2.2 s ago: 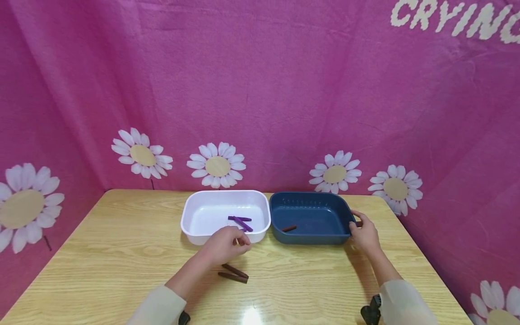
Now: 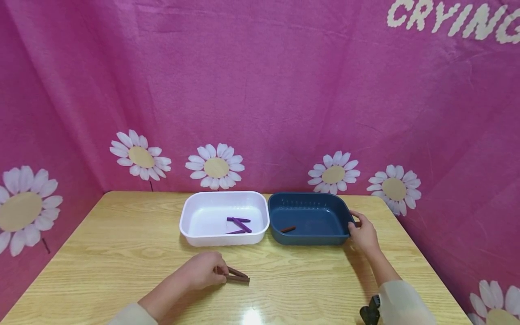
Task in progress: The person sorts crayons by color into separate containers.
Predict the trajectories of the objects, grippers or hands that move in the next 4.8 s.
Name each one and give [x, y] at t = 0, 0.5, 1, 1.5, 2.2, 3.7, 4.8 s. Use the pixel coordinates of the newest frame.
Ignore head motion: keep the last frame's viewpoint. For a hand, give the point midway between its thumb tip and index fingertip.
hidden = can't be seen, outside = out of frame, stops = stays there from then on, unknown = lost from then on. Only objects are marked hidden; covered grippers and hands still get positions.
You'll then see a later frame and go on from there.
brown crayon: [236, 278] [251, 260] [261, 245] [273, 233] [287, 221] hidden hidden
left hand: [231, 273] [245, 256] [255, 243] [266, 233] [283, 222] [283, 226] [262, 239]

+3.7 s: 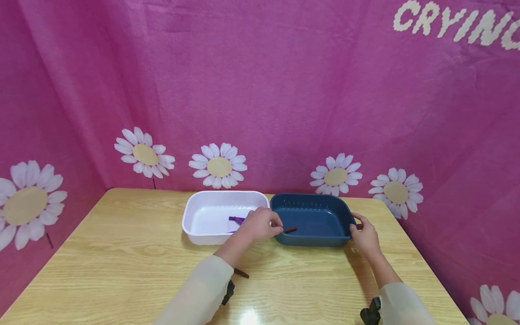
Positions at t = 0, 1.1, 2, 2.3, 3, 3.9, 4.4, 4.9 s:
brown crayon: [239, 273] [239, 273] [239, 273] [239, 273] [237, 270] [247, 261] [263, 248] [275, 239]
left hand: [285, 226] [264, 239] [242, 258] [235, 261] [232, 263] [242, 258] [257, 248] [269, 240]

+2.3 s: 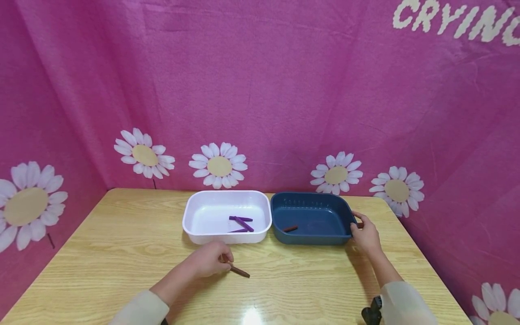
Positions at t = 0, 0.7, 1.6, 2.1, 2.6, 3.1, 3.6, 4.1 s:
brown crayon: [237, 270] [237, 270] [247, 260] [262, 247] [274, 239] [285, 228] [292, 225] [293, 225]
left hand: [235, 260] [233, 262] [242, 257] [257, 247] [270, 239] [281, 227] [286, 223] [289, 221]

